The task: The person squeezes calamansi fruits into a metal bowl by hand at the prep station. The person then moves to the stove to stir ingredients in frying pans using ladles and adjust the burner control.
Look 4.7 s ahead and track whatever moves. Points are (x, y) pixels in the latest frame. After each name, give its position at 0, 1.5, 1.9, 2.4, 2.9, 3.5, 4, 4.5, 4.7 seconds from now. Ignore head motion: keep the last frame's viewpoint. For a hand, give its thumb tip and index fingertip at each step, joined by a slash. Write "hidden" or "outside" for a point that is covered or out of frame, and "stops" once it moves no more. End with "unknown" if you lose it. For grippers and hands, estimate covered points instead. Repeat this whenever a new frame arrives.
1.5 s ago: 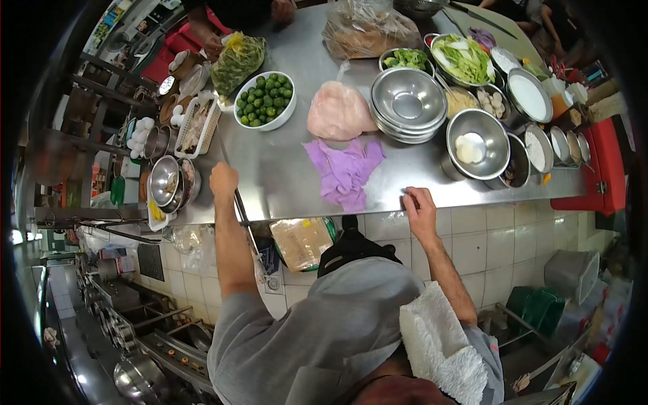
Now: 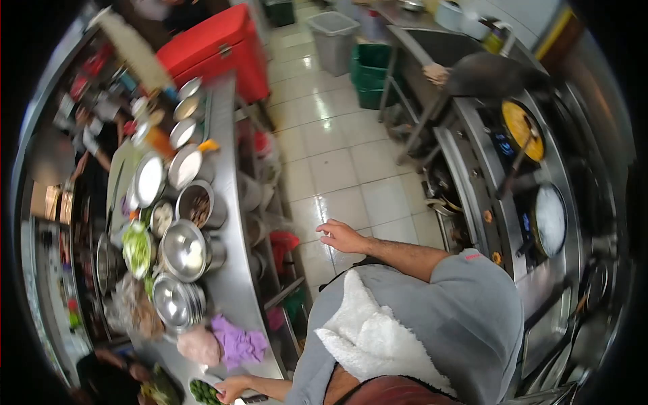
long metal ladle: (516, 163) (521, 156) (530, 157) (530, 153) (534, 172) (543, 169) (537, 161) (530, 149) (529, 145)
left hand: (210, 383)/(213, 391) (344, 157)/(344, 157) (388, 134)/(382, 116) outside (456, 34)/(438, 9) (372, 187)/(363, 186) (387, 176)/(382, 170) (379, 166)/(372, 161) (377, 164)/(371, 160)
right hand: (324, 237)/(319, 229) (501, 178)/(519, 172) (514, 184)/(528, 175) (520, 179)/(530, 169) (520, 210)/(533, 197) (529, 202)/(542, 188) (524, 188)/(536, 178) (520, 187)/(531, 171) (515, 185)/(527, 169)

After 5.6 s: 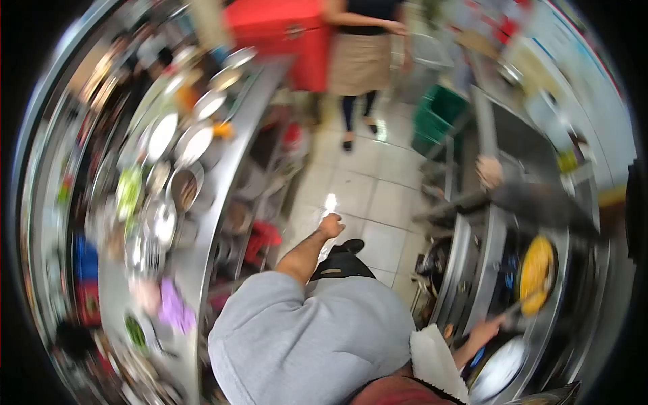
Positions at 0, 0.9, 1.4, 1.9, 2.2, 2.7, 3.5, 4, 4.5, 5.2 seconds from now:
long metal ladle: (519, 304) hidden hidden hidden hidden hidden hidden hidden hidden (471, 336)
purple cloth: (176, 308) (176, 308) (176, 308) (176, 308) (174, 305) (160, 292) stops
plastic bag of pink meat: (147, 296) (147, 296) (147, 296) (147, 296) (147, 296) (133, 289) (137, 285) stops
steel mixing bowl: (140, 251) (140, 251) (140, 251) (140, 249) (124, 252) (114, 254) (174, 291) (173, 314) (169, 320) (169, 320)
left hand: (342, 225)/(337, 218) (217, 331)/(217, 325) outside (133, 394)/(126, 386) (173, 315)/(151, 316) (156, 300)/(138, 306) (153, 303)/(150, 301) (150, 316)/(150, 314) (161, 313)/(159, 309) (302, 255)/(300, 248)
right hand: (485, 316)/(505, 310) (281, 276)/(272, 258) (150, 279)/(141, 273) (131, 231)/(129, 227) (114, 233)/(111, 230) (114, 238)/(113, 234) (176, 278)/(174, 273) (174, 303)/(174, 297) (161, 293)/(163, 302) (301, 232)/(288, 234)

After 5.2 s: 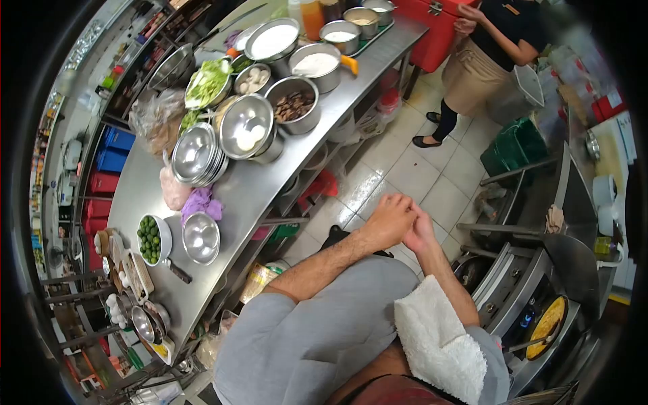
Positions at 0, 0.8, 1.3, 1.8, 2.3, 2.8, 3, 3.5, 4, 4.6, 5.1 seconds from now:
steel mixing bowl: (200, 238) (200, 238) (200, 238) (200, 238) (200, 238) (180, 255) (164, 258) stops
green calamansi fruit: hidden hidden hidden hidden hidden hidden (153, 244) (170, 259) stops
left hand: (408, 220)/(409, 212) (463, 134)/(465, 124) (450, 141)/(441, 128) (332, 240)/(319, 231) (217, 278)/(208, 277) (155, 239)/(148, 241) (155, 238)/(148, 242) (174, 257)/(171, 253) (177, 259)/(175, 254) (174, 260)/(173, 256) (175, 257)/(170, 252)
right hand: (410, 197)/(396, 194) (548, 113)/(546, 108) (518, 117)/(529, 112) (338, 196)/(328, 188) (208, 232)/(202, 213) (194, 236)/(187, 225) (178, 229)/(174, 222) (167, 255)/(167, 254) stops

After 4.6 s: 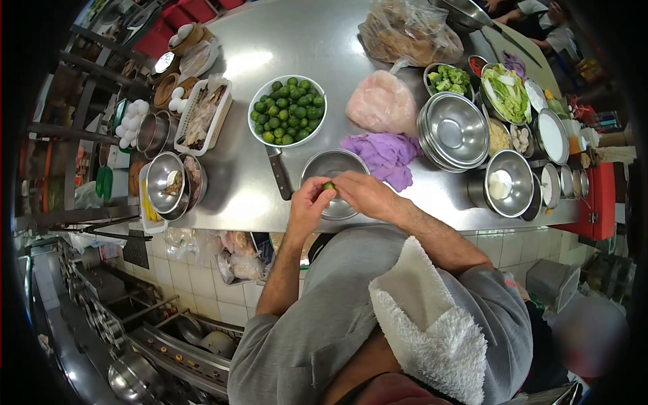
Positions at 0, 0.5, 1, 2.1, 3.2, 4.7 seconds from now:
green calamansi fruit: (329, 186) (337, 183) (338, 186) (317, 189) (289, 179) hidden
left hand: (332, 189)/(331, 181) (338, 189)/(335, 175) (338, 189)/(334, 175) (323, 182)/(330, 176) (314, 181)/(310, 175) (277, 123)/(274, 134)
right hand: (340, 189)/(342, 186) (345, 188)/(347, 187) (347, 181)/(344, 182) (335, 183)/(333, 182) (416, 144)/(419, 130) (459, 147)/(462, 139)

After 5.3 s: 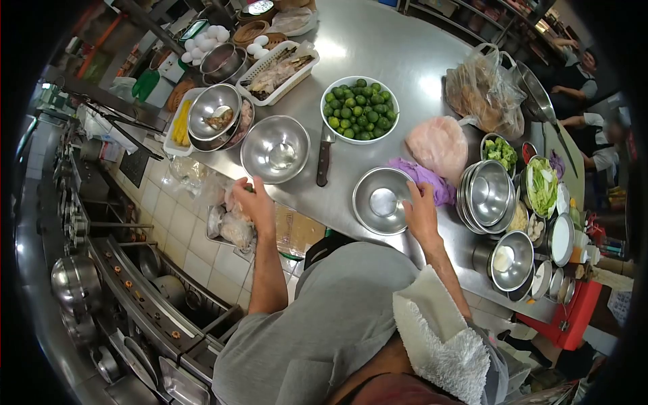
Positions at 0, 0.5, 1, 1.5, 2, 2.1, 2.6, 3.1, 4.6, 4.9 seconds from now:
green calamansi fruit: (249, 187) (291, 150) stops
green calamansi fruit: hidden hidden hidden (376, 175) (385, 194) (385, 192) (363, 179) hidden (282, 162) (282, 162)
left hand: (258, 174)/(252, 176) (325, 127)/(316, 111) (350, 113)/(349, 103) (375, 174)/(378, 168) (384, 192)/(388, 184) (383, 190)/(388, 184) (366, 180)/(366, 173) (307, 133)/(304, 124) (354, 113)/(362, 104) (386, 146)/(386, 141)
right hand: (408, 200)/(410, 182) (406, 189)/(407, 171) (411, 186)/(418, 169) (384, 181)/(383, 174) (391, 191)/(389, 188) (392, 191)/(389, 187) (392, 192)/(393, 188) (378, 177)/(379, 173) (413, 194)/(414, 190) (401, 168)/(404, 158)

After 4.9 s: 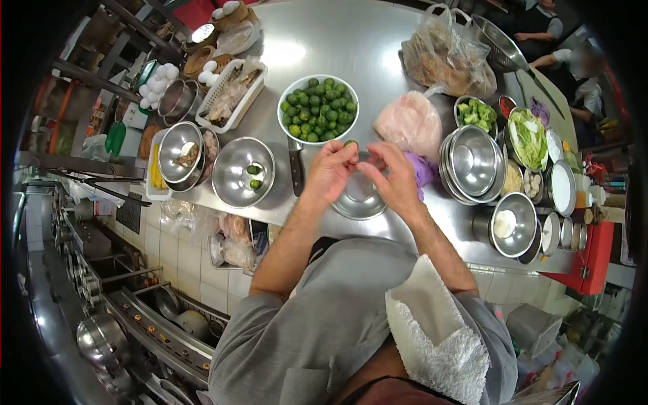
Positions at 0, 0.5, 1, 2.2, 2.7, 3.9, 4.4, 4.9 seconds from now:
green calamansi fruit: (350, 145) (359, 170) (267, 169) (252, 182) stops
green calamansi fruit: hidden hidden hidden (336, 141) (353, 175) hidden (260, 180) (260, 180)
green calamansi fruit: hidden hidden hidden hidden hidden hidden (308, 119) (357, 178)
left hand: (346, 143)/(347, 137) (357, 169)/(357, 164) (283, 167)/(275, 158) (337, 149)/(332, 132) (355, 182)/(350, 166) (266, 159)/(258, 148) (317, 120)/(307, 110) (351, 177)/(353, 166)
right hand: (366, 163)/(367, 151) (363, 177)/(363, 172) (366, 181)/(364, 177) (366, 168)/(366, 155) (361, 176)/(359, 174) (364, 188)/(363, 180) (368, 186)/(369, 179) (360, 180)/(359, 174)

